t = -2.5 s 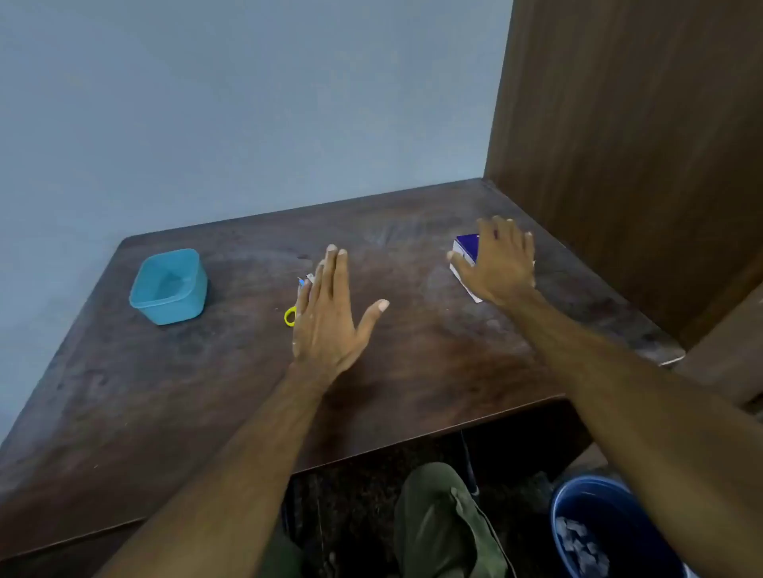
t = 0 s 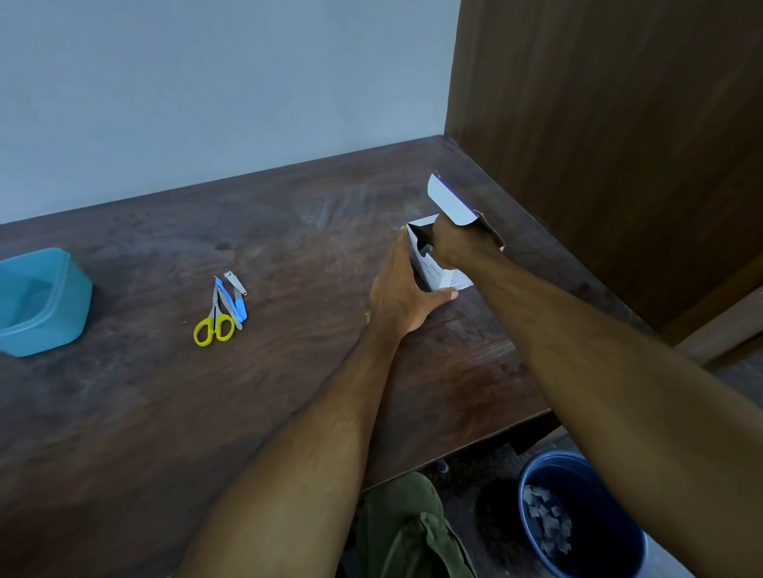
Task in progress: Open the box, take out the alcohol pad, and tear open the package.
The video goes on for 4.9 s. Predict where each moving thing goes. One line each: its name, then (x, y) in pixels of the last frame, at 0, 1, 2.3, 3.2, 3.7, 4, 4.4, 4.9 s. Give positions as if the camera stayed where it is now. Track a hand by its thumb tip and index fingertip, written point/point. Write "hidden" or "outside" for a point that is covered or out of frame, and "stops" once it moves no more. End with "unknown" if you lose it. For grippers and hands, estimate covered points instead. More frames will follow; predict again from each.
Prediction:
purple and white cardboard box: (444, 250) (446, 249) (202, 481) stops
left hand: (459, 291)/(415, 235) (458, 293)/(412, 234) (139, 372)/(143, 364) (125, 364)/(140, 356) stops

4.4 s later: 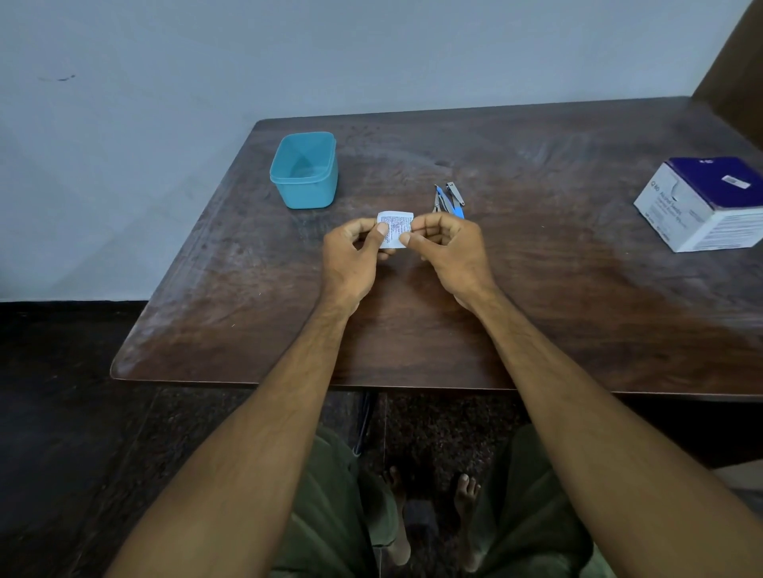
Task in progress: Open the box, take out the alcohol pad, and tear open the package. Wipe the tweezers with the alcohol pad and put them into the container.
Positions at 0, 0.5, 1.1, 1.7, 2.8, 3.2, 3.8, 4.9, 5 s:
printed alcohol pad wrapper: (395, 229) (396, 229) (396, 231) (398, 231) (280, 241) (271, 256) stops
small white alcohol pad: hidden hidden hidden hidden (417, 226) (416, 229) (431, 230) (488, 215) (487, 214)
left hand: (381, 224)/(386, 220) (383, 225)/(390, 222) (384, 226)/(393, 222) (386, 230)/(391, 223) (265, 242)/(267, 239) (256, 252)/(255, 248) (257, 248)/(256, 242) (452, 195)/(448, 208) (451, 195)/(444, 207)
right hand: (402, 237)/(409, 227) (404, 235)/(409, 231) (400, 237)/(405, 234) (402, 235)/(406, 232) (423, 225)/(420, 224) (421, 225)/(420, 225) (436, 225)/(433, 228) (494, 212)/(491, 215) (493, 211)/(490, 215)

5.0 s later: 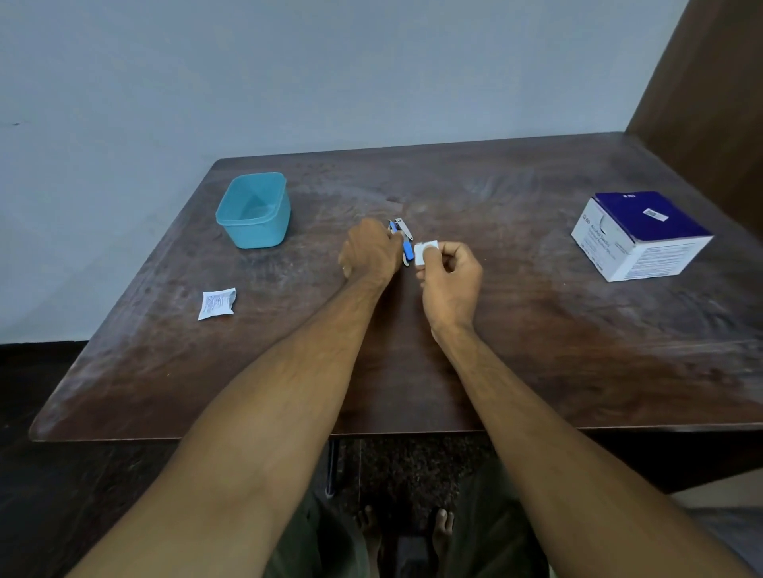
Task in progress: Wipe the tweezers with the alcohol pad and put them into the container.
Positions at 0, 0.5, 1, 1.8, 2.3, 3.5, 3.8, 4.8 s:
small white alcohol pad: (426, 251) (426, 251) (402, 258) (372, 270) (384, 259) (376, 271) (395, 246) (375, 253)
metal tweezers: (401, 249) (392, 222) (363, 268) (375, 277) (380, 277) (381, 276) (391, 271) (382, 246)
left hand: (396, 232)/(391, 242) (390, 220)/(388, 244) (359, 258)/(364, 267) (380, 291)/(372, 255) (379, 291)/(356, 251) (382, 292)/(365, 251) (384, 286)/(377, 259) (378, 265)/(383, 268)
right hand: (431, 248)/(428, 252) (431, 246)/(428, 251) (409, 254)/(402, 254) (377, 271)/(380, 267) (387, 260)/(394, 262) (378, 269)/(381, 258) (396, 249)/(391, 260) (381, 253)/(385, 252)

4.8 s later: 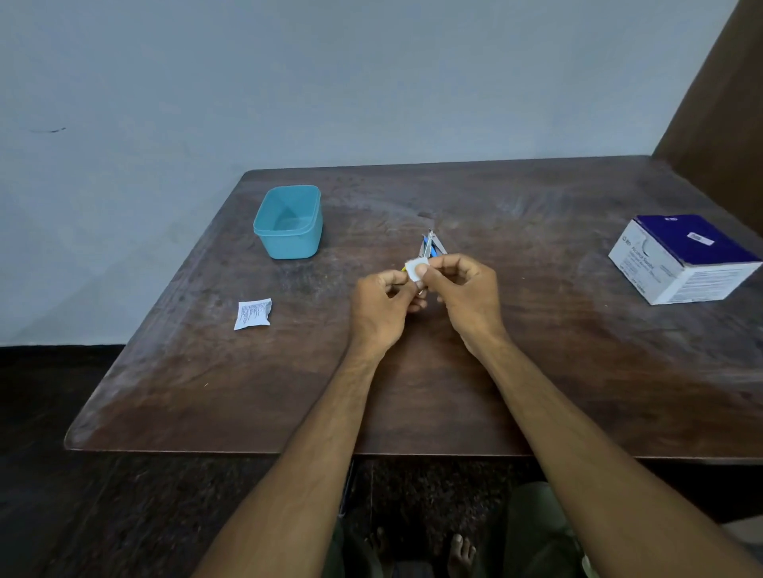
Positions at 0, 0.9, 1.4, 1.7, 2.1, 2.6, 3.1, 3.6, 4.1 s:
small white alcohol pad: (416, 268) (415, 266) (426, 258) (440, 253) (427, 251) (421, 259) (428, 259) (428, 246) (431, 244)
right hand: (422, 269)/(426, 268) (417, 268)/(422, 260) (429, 259)/(428, 255) (443, 252)/(449, 250) (434, 250)/(432, 243) (426, 260)/(423, 256) (431, 260)/(430, 257) (436, 246)/(427, 247) (437, 244)/(430, 248)

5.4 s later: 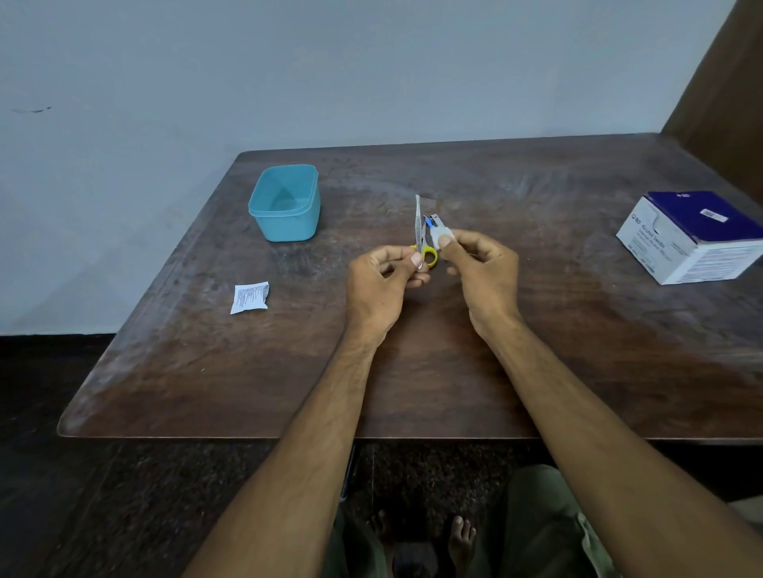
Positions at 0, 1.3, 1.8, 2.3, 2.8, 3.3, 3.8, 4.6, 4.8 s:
small white alcohol pad: (442, 236) (421, 247) (406, 264) (410, 255) (406, 265) (409, 263) (432, 240) stops
metal tweezers: (418, 230) (420, 238) (406, 228) (411, 244) (407, 239) (405, 236) (400, 254) (429, 239) (429, 239)
left hand: (417, 256)/(419, 254) (407, 231)/(408, 229) (405, 208)/(406, 205) (408, 222)/(417, 216) (402, 218)/(412, 215) (408, 232)/(413, 221) (409, 242)/(403, 243) (416, 266)/(418, 266) (417, 267)/(416, 267)
right hand: (442, 238)/(441, 232) (424, 248)/(429, 240) (410, 263)/(414, 248) (411, 256)/(418, 247) (409, 264)/(416, 252) (413, 263)/(412, 255) (434, 239)/(434, 234) stops

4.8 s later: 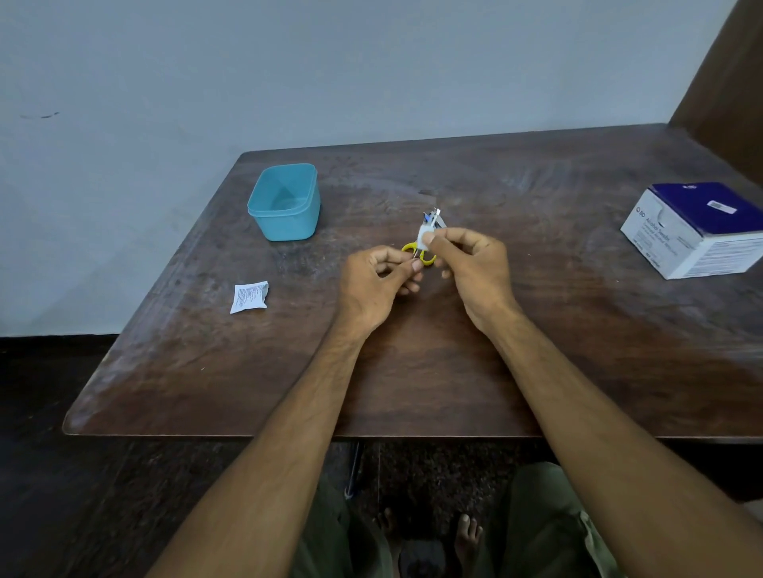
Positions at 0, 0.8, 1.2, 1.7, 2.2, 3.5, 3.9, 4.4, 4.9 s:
small white alcohol pad: (426, 237) (430, 235) (433, 228) (441, 226) (432, 229) (444, 219) (437, 231) (436, 232) (428, 242)
right hand: (428, 236)/(428, 236) (432, 232)/(433, 230) (432, 227)/(431, 227) (445, 225)/(442, 226) (436, 227)/(432, 228) (449, 219)/(447, 218) (440, 230)/(439, 232) (439, 238)/(435, 238) (431, 241)/(424, 248)

